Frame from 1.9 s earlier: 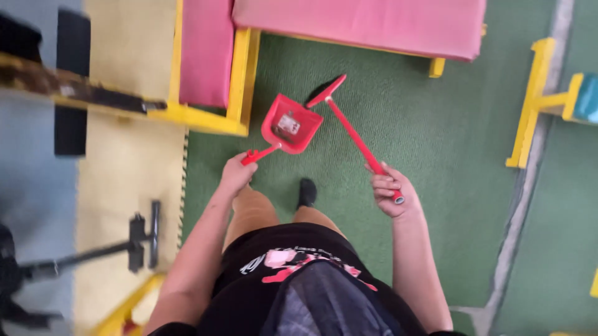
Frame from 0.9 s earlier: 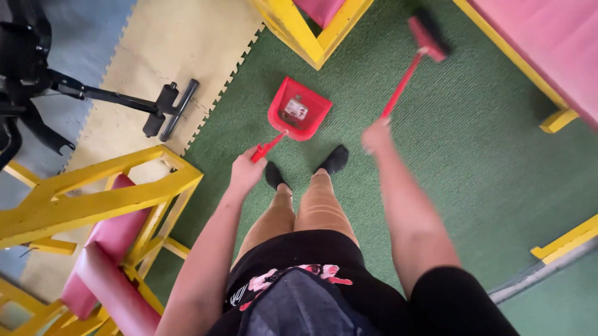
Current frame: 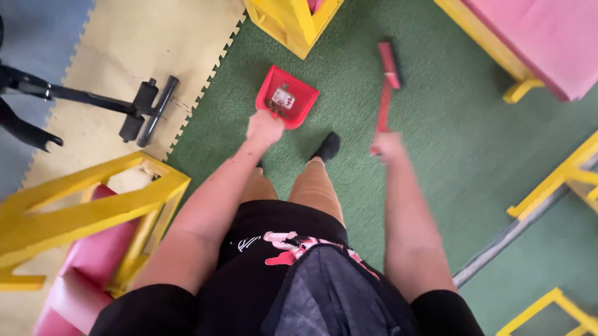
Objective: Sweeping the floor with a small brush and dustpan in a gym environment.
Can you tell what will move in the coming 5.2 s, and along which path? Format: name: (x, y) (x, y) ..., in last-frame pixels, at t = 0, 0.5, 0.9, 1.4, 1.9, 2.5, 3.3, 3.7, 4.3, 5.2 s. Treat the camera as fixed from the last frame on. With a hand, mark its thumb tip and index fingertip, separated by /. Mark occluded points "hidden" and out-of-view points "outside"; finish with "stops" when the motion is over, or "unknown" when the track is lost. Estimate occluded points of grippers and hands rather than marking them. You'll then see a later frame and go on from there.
red long-handled dustpan: (286, 97) (270, 102) (250, 97) (243, 92) (240, 97) (253, 106) (365, 110) (376, 110) (376, 109) (368, 92)
red broom with black bristles: (386, 96) (319, 135) (363, 149) (294, 144) (303, 138) (303, 154) (446, 154) (387, 145) (459, 140) (438, 184)
left hand: (278, 119)/(271, 122) (260, 116)/(254, 117) (253, 124)/(248, 120) (250, 114)/(247, 110) (243, 112)/(244, 107) (237, 126)/(238, 122) (345, 123)/(338, 120) (358, 121)/(349, 119) (358, 125)/(348, 122) (345, 104)/(340, 101)
right hand: (373, 139)/(372, 143) (342, 207)/(341, 198) (352, 180)/(355, 181) (326, 201)/(325, 196) (295, 174)/(296, 171) (332, 216)/(328, 203) (417, 181)/(416, 184) (389, 199)/(386, 183) (436, 175)/(436, 175) (412, 215)/(415, 212)

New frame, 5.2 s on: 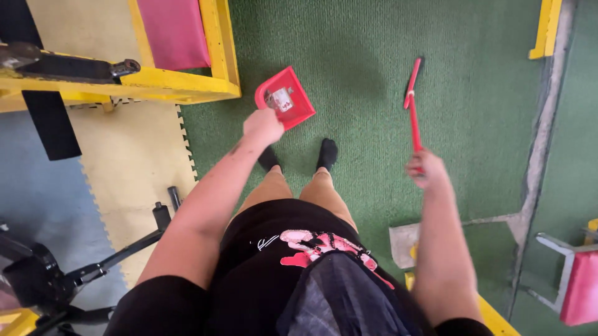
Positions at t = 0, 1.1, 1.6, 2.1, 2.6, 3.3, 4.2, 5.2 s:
red long-handled dustpan: (284, 99) (270, 93) (268, 86) (304, 23) outside outside (278, 22) (270, 13)
red broom with black bristles: (413, 112) (328, 117) (310, 113) (400, 28) outside outside (333, 46) (331, 15)
left hand: (275, 124)/(271, 123) (271, 117)/(267, 114) (255, 107)/(252, 109) (281, 58)/(281, 58) (324, 14)/(318, 18) (305, 20)/(302, 19) (265, 42)/(262, 47) (249, 35)/(247, 42)
right hand: (413, 154)/(414, 150) (324, 160)/(325, 155) (345, 164)/(339, 150) (421, 72)/(421, 73) (448, 27)/(446, 29) (485, 36)/(472, 29) (376, 104)/(369, 94) (373, 70)/(366, 58)

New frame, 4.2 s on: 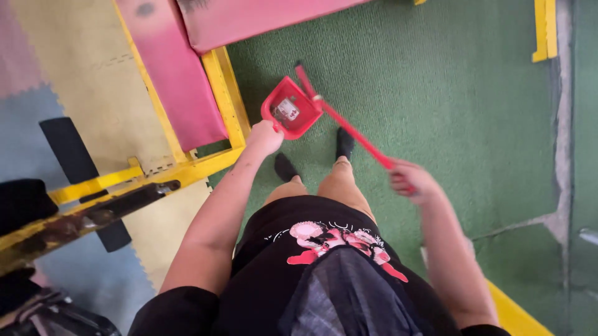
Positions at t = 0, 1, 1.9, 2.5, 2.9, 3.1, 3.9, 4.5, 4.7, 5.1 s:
red long-handled dustpan: (290, 109) (281, 102) (269, 99) (277, 122) (297, 139) (305, 144) (378, 193) (389, 199) stops
red broom with black bristles: (342, 121) (336, 100) (308, 100) (369, 104) (334, 155) (344, 163) (478, 187) (420, 212) (465, 210) (435, 214)
left hand: (281, 130)/(278, 131) (266, 126)/(264, 128) (263, 121)/(261, 127) (265, 140)/(260, 142) (291, 157)/(287, 155) (297, 159)/(292, 155) (353, 206)/(349, 202) (375, 210)/(367, 203) (373, 213)/(365, 206) (369, 216)/(362, 211)
right hand: (391, 170)/(382, 158) (384, 146)/(375, 130) (331, 143)/(327, 130) (387, 149)/(384, 144) (349, 196)/(348, 192) (373, 201)/(370, 193) (490, 228)/(490, 229) (446, 257)/(443, 253) (489, 263)/(484, 249) (419, 249)/(418, 247)

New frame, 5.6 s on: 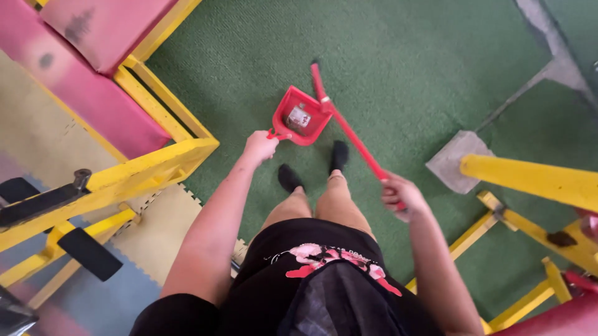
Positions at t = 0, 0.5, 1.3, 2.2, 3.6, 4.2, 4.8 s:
red long-handled dustpan: (300, 118) (296, 144) (327, 176) (361, 181) (315, 117) (296, 92) (329, 45)
red broom with black bristles: (344, 124) (365, 155) (444, 131) (439, 153) (447, 90) (332, 94) (357, 25)
left hand: (276, 140)/(275, 147) (291, 164)/(288, 163) (315, 200)/(310, 199) (346, 203)/(342, 203) (307, 138)/(302, 138) (285, 109)/(282, 113) (309, 86)/(310, 89)
right hand: (384, 182)/(378, 170) (365, 192)/(365, 193) (458, 163)/(459, 159) (491, 189)/(484, 181) (457, 111)/(460, 110) (381, 121)/(373, 113) (414, 73)/(402, 71)

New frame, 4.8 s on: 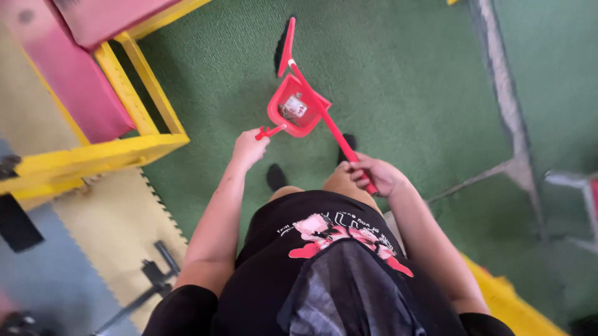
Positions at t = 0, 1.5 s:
red long-handled dustpan: (296, 107) (326, 84)
red broom with black bristles: (319, 105) (393, 35)
left hand: (266, 138)/(268, 140) (327, 104)/(319, 110)
right hand: (355, 165)/(347, 157) (444, 82)/(431, 71)

